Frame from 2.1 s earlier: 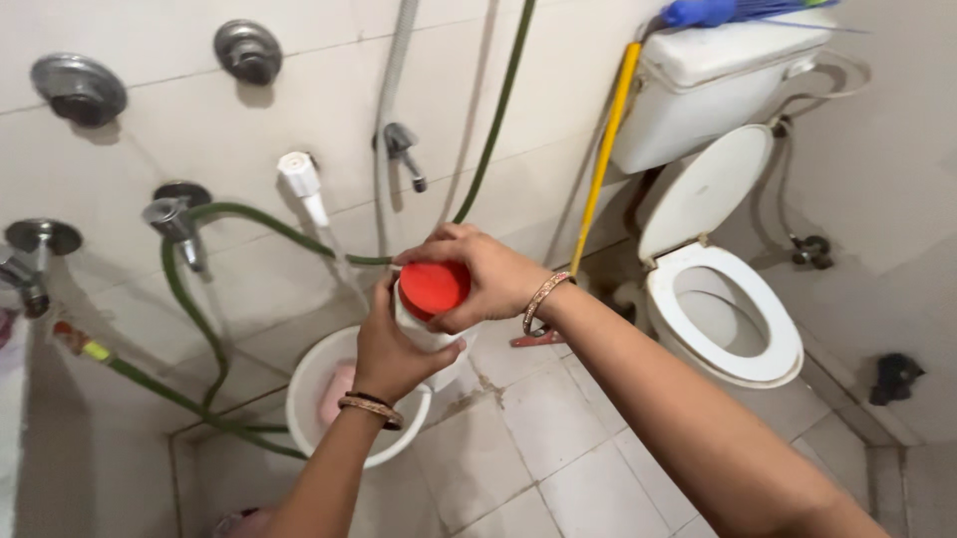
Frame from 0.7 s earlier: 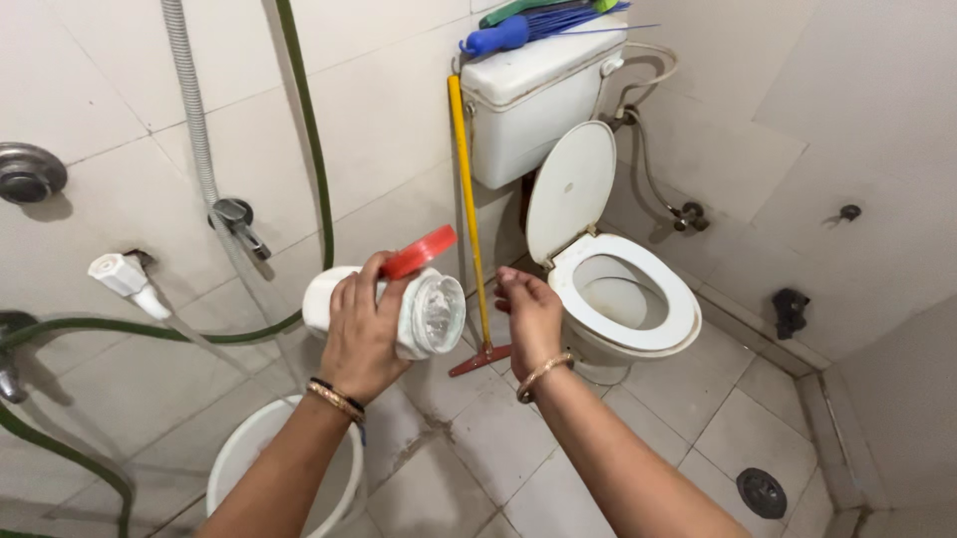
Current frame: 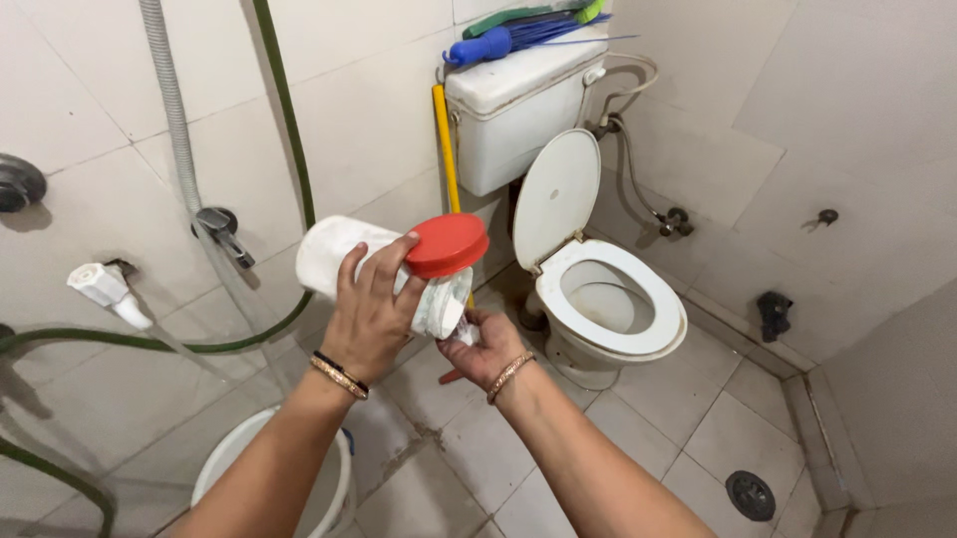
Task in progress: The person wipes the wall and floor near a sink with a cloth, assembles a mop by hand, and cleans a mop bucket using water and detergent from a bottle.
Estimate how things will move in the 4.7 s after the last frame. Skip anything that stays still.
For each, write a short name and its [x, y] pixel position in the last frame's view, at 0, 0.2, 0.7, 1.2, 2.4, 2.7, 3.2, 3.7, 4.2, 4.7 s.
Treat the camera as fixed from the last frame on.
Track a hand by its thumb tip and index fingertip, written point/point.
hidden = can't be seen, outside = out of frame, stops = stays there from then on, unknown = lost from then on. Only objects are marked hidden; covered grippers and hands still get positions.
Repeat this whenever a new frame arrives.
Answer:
white plastic powder jar: [383, 275] [384, 286] [383, 285] [365, 294] [353, 334] [398, 336] [491, 337] [641, 361] [761, 373] [801, 362]
red jar lid: [446, 245] [455, 267] [453, 269] [440, 278] [359, 264] [412, 268] [554, 305] [729, 383] [847, 406] [883, 388]
left hand: [410, 298]/[430, 263] [411, 313]/[433, 280] [406, 316]/[432, 287] [396, 328]/[419, 301] [390, 369]/[357, 284] [426, 366]/[405, 283] [505, 385]/[525, 319] [651, 388]/[708, 387] [762, 418]/[824, 417] [805, 404]/[862, 393]
right hand: [466, 308]/[447, 304] [472, 321]/[463, 325] [468, 324]/[456, 325] [446, 324]/[426, 319] [541, 297]/[535, 283] [664, 321]/[636, 299] [605, 374]/[586, 367] [656, 404]/[636, 388] [736, 421]/[714, 409] [776, 418]/[764, 407]

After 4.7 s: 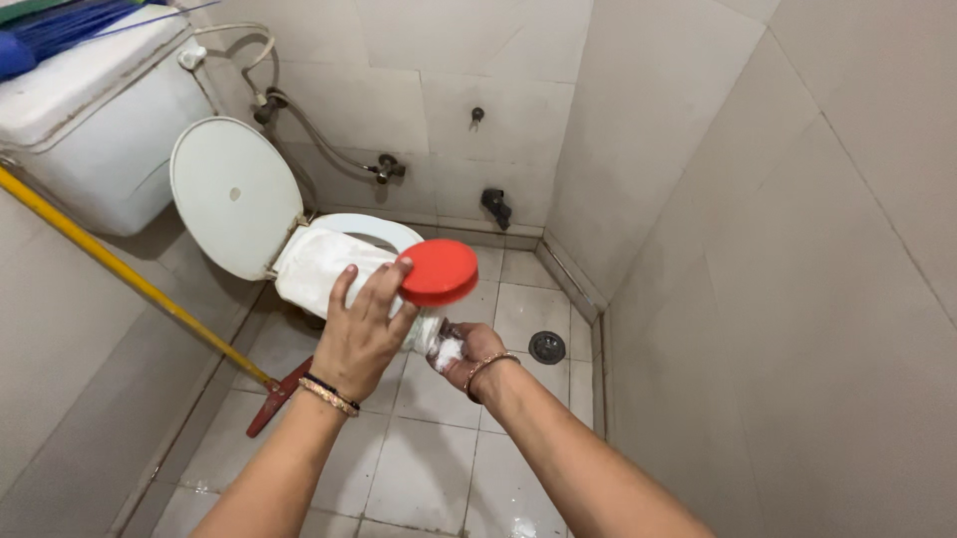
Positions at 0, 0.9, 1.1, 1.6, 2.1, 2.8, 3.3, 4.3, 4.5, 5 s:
white plastic powder jar: [359, 287] [355, 307] [357, 307] [402, 280] [399, 267] [376, 264] [346, 270] [289, 369] [224, 392] [72, 483]
red jar lid: [437, 272] [376, 253] [372, 249] [455, 243] [482, 268] [463, 269] [430, 255] [269, 302] [195, 325] outside
left hand: [393, 319]/[414, 288] [385, 343]/[368, 266] [388, 341]/[362, 261] [418, 300]/[429, 256] [429, 312]/[452, 286] [414, 315]/[434, 288] [382, 307]/[408, 279] [324, 399]/[266, 324] [261, 418]/[192, 347] [110, 497]/[7, 447]
right hand: [454, 324]/[441, 320] [471, 295]/[475, 281] [533, 210]/[531, 190] [498, 294]/[482, 293] [477, 320]/[462, 315] [454, 314]/[438, 307] [450, 318]/[431, 316] [498, 342]/[499, 336] [375, 303]/[362, 273] [236, 361]/[243, 366]

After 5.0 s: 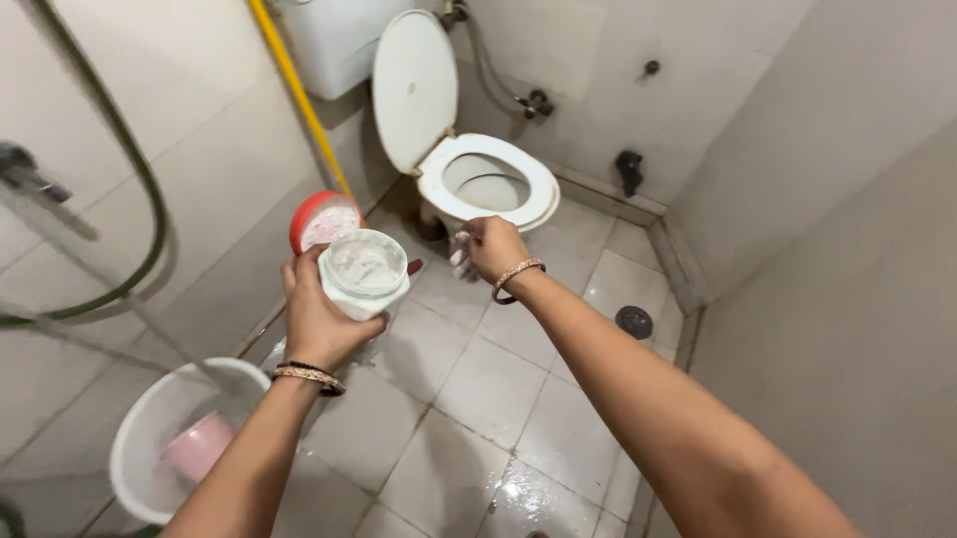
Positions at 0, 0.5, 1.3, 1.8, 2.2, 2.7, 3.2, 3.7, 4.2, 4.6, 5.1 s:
white plastic powder jar: [359, 293] [282, 339] [201, 354] [214, 333] [98, 323] outside outside outside outside hidden hidden
red jar lid: [326, 223] [246, 246] [157, 224] [116, 250] outside outside outside outside outside hidden hidden
pink plastic mug: [199, 447] [199, 447] [199, 447] [199, 447] [199, 447] [199, 447] [199, 447] [199, 447] [216, 394] [243, 402] [256, 420]
left hand: [381, 314]/[325, 247] [284, 350]/[260, 273] [169, 346]/[215, 275] [232, 312]/[186, 251] [125, 312]/[17, 273] outside outside outside [131, 410]/[87, 387] [227, 408]/[203, 397] [222, 403]/[207, 391]
right hand: [462, 243]/[459, 250] [380, 281]/[362, 261] [207, 208]/[192, 208] [125, 290]/[125, 234] [2, 261]/[19, 216] outside outside outside [200, 361]/[194, 351] [277, 339]/[278, 339] [305, 341]/[304, 340]

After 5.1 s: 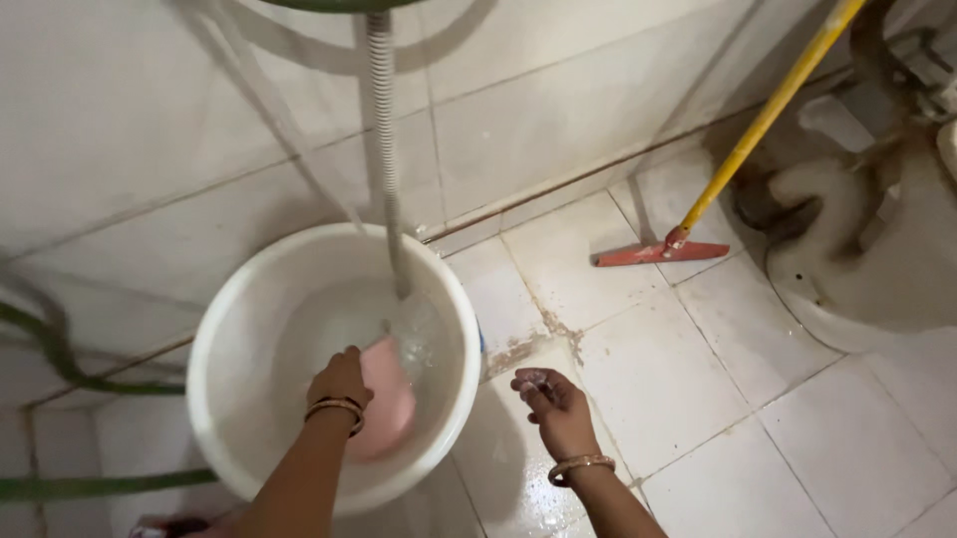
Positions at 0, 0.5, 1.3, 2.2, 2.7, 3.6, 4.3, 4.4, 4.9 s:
pink plastic mug: [380, 398] [407, 390] [721, 495] outside outside [840, 441] outside outside outside
left hand: [364, 391]/[351, 361] [366, 435]/[377, 430] outside outside outside/[890, 531] [654, 453]/[706, 464] [603, 309]/[607, 296] [604, 296]/[613, 297] [592, 312]/[606, 301]
right hand: [527, 386]/[521, 377] [596, 399]/[571, 394] [682, 354]/[668, 361] [716, 355]/[701, 358] [658, 388]/[662, 385] [884, 422]/[859, 377] outside outside outside

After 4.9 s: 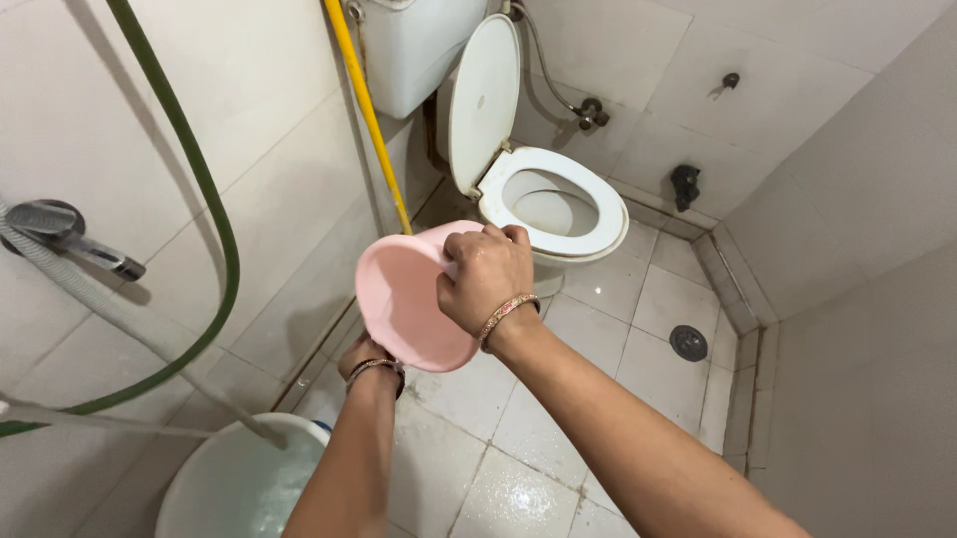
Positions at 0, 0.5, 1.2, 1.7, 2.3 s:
pink plastic mug: [422, 297] [423, 281] [421, 325] [403, 287] [318, 242]
left hand: [367, 336]/[375, 325] [395, 332]/[406, 320] [380, 335]/[366, 290] [388, 305]/[417, 254] [245, 255]/[228, 192]
right hand: [456, 276]/[455, 268] [447, 267]/[448, 259] [474, 313]/[478, 311] [471, 316]/[454, 317] [441, 301]/[445, 284]

